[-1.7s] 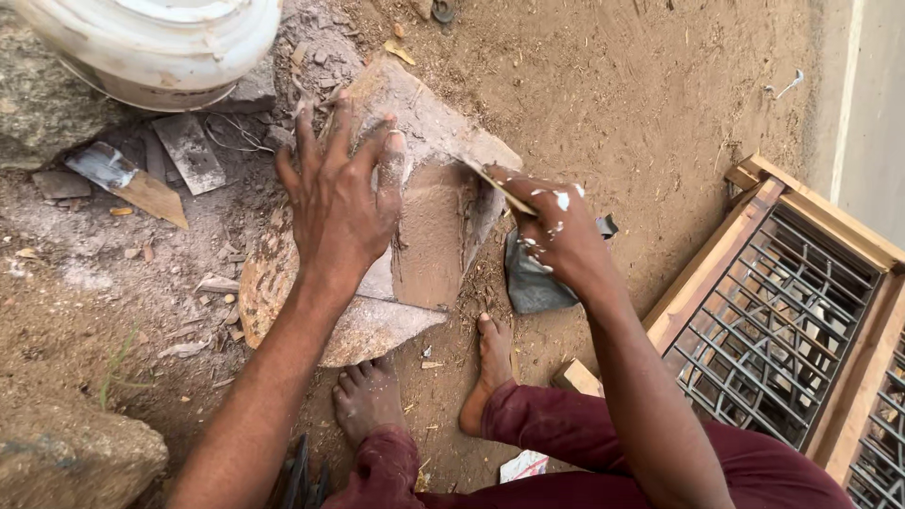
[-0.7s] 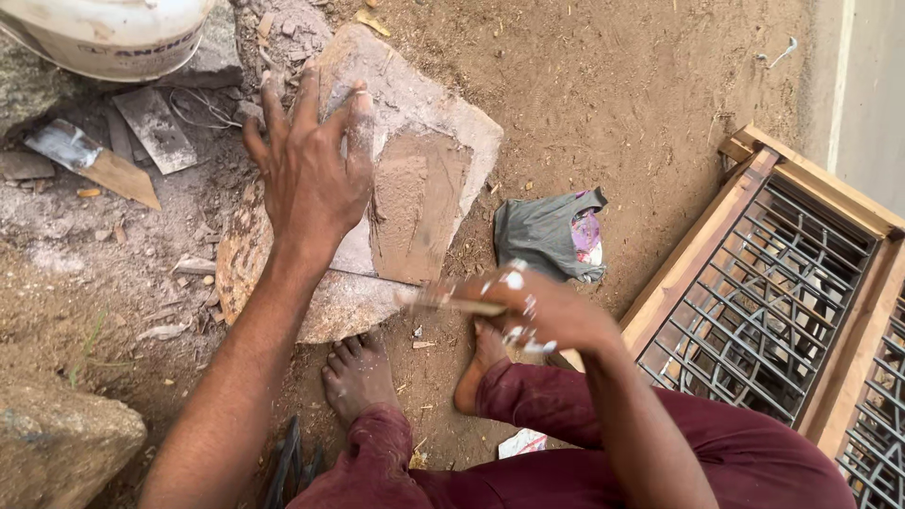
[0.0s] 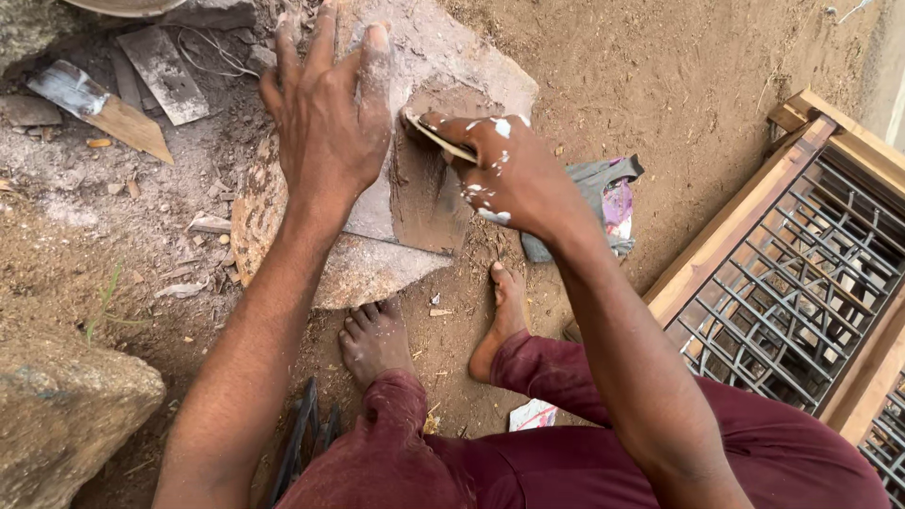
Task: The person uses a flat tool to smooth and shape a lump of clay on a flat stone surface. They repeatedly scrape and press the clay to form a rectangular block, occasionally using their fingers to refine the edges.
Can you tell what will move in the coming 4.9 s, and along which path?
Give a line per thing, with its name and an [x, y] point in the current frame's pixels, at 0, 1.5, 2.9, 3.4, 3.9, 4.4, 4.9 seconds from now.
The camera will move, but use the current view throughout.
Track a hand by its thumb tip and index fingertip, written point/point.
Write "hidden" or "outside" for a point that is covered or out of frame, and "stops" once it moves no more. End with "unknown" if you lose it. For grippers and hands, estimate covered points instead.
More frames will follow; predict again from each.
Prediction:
flat beige scraper: [441, 139] [424, 192] [454, 197] [431, 236] [462, 250] [435, 279] [478, 217]
lump of brown clay: [433, 177] [440, 145] [454, 149] [451, 151] [448, 159] [443, 160] [440, 154]
left hand: [364, 110]/[359, 62] [376, 83]/[365, 58] [375, 86]/[373, 58] [392, 48]/[375, 49] [381, 84]/[374, 47] [386, 93]/[380, 56] [369, 100]/[370, 55]
right hand: [474, 161]/[434, 127] [444, 226]/[412, 167] [468, 229]/[455, 166] [467, 257]/[417, 210] [499, 274]/[451, 227] [462, 286]/[405, 248] [516, 232]/[476, 195]

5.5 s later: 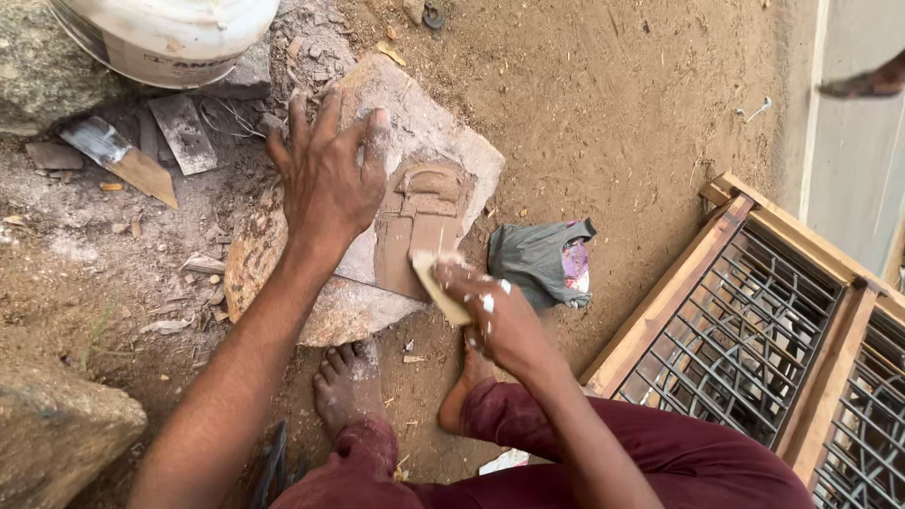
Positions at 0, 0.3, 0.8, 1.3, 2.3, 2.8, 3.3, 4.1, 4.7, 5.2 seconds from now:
flat beige scraper: [441, 286] [435, 258] [415, 311] [443, 332] [467, 247] [436, 229] [446, 252] [424, 283] [430, 334] [434, 284]
lump of brown clay: [421, 223] [427, 230] [432, 224] [427, 230] [422, 230] [423, 238] [426, 236] [431, 224] [435, 238] [426, 231]
right hand: [458, 290]/[426, 259] [454, 279]/[431, 252] [453, 332]/[409, 285] [468, 332]/[436, 303] [489, 265]/[455, 235] [464, 235]/[428, 210] [466, 255]/[431, 223] [446, 299]/[412, 252] [452, 348]/[409, 313] [468, 293]/[437, 265]

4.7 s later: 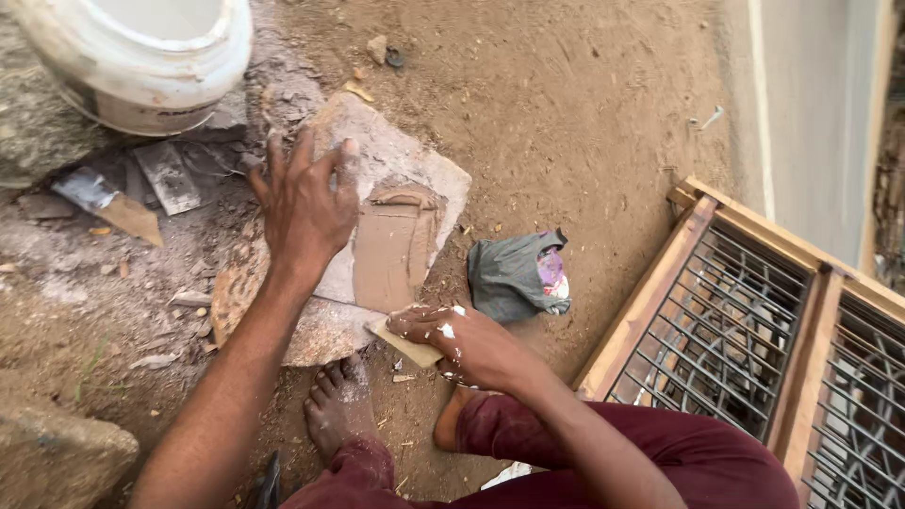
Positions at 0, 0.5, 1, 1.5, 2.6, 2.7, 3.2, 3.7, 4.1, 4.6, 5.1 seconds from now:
flat beige scraper: [406, 342] [413, 294] [425, 252] [445, 224] [422, 432] [466, 452] [607, 427] [631, 414] [694, 349] [604, 390] [549, 358]
lump of brown clay: [394, 246] [395, 243] [404, 241] [404, 249] [351, 260] stops
left hand: [353, 173]/[338, 155] [352, 167]/[346, 153] [368, 172]/[360, 149] [355, 179]/[360, 149] [382, 173]/[375, 164] [388, 238]/[382, 230] [345, 321]/[344, 277] [448, 184]/[502, 68] [401, 193]/[431, 38] [285, 321]/[269, 229] [309, 272]/[272, 199]
right hand: [429, 356]/[383, 322] [446, 302]/[415, 276] [446, 269]/[414, 233] [475, 249]/[447, 232] [442, 450]/[395, 409] [481, 478]/[430, 440] [658, 443]/[620, 388] [663, 443]/[621, 397] [710, 383]/[693, 324] [635, 419]/[599, 397] [579, 385]/[547, 368]

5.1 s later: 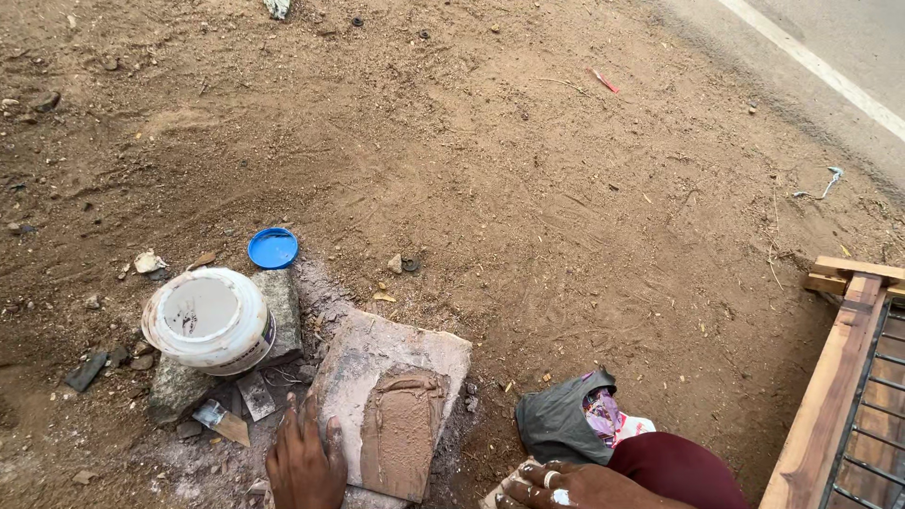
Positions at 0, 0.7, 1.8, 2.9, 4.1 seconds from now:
flat beige scraper: [509, 488] [500, 493] [365, 381] [368, 465] [413, 405]
lump of brown clay: [402, 431] [402, 431] [405, 427] [412, 408] [398, 412]
left hand: [337, 445]/[304, 401] [303, 431]/[281, 401] [328, 371]/[279, 330] [335, 364]/[283, 332] [334, 372]/[298, 336]
right hand: outside/[511, 499] [583, 459]/[534, 443] [394, 396]/[363, 368] [370, 473]/[374, 465] [412, 411]/[392, 410]

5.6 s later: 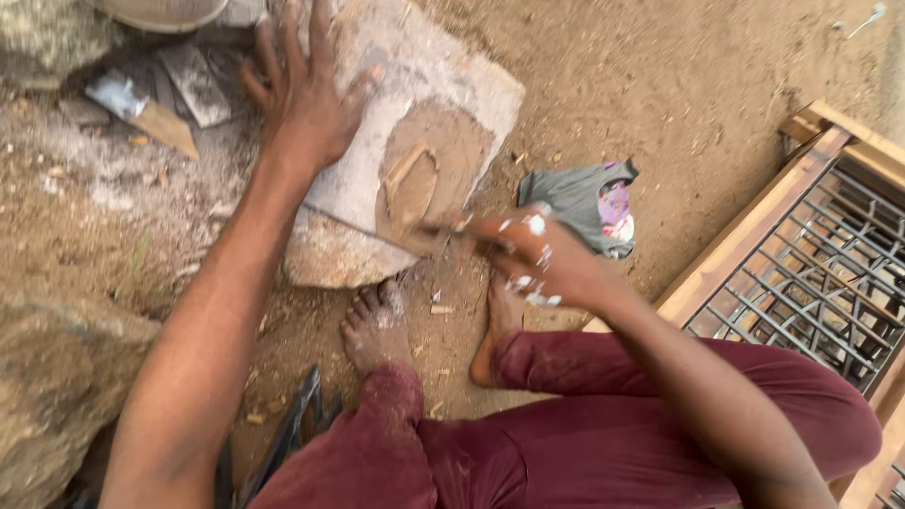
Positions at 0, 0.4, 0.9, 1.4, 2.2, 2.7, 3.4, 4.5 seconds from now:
flat beige scraper: [470, 236] [418, 214] [487, 201] [437, 212] [459, 254] [444, 116] [410, 223] [448, 189]
lump of brown clay: [430, 173] [429, 170] [424, 173] [437, 155] [438, 167] [421, 185] [427, 155] [429, 169]
left hand: [372, 89]/[320, 2] [373, 94]/[315, 12] [366, 102]/[309, 0] [370, 91]/outside [373, 90]/outside [356, 82]/outside [352, 80]/outside [356, 78]/[295, 18]
right hand: [479, 262]/[454, 241] [458, 230]/[416, 198] [496, 218]/[458, 197] [445, 260]/[433, 208] [485, 296]/[460, 255] [463, 139]/[449, 113] [441, 255]/[398, 204] [480, 200]/[440, 186]

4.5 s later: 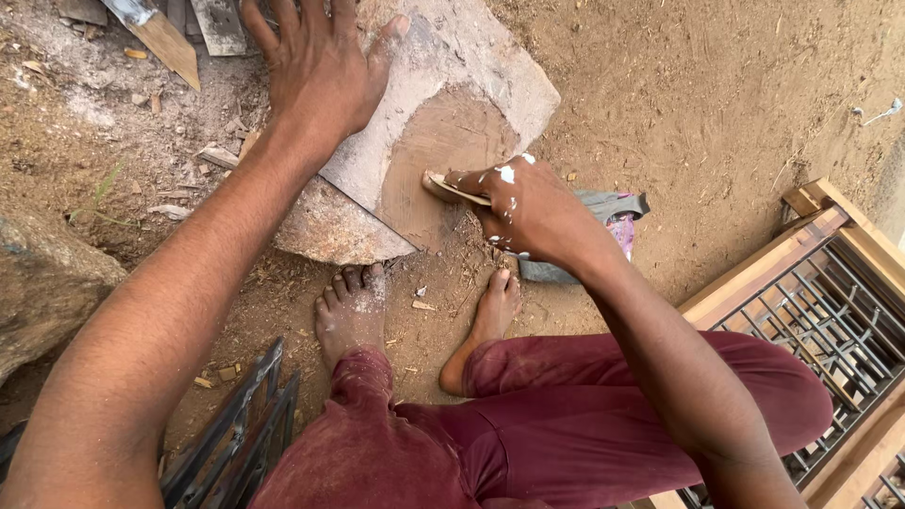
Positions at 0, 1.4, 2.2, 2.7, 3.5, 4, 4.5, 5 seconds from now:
flat beige scraper: [458, 189] [461, 199] [442, 232] [489, 192] [505, 173] [508, 164] [515, 183] [491, 217]
left hand: [389, 44]/outside [390, 68]/outside [377, 65]/outside [372, 49]/outside [387, 39]/outside [404, 43]/outside [394, 47]/outside [404, 30]/outside
right hand: [488, 209]/[450, 183] [479, 234]/[457, 186] [466, 257]/[431, 200] [515, 214]/[477, 176] [528, 197]/[493, 165] [529, 194]/[496, 163] [536, 196]/[502, 170] [514, 216]/[480, 200]

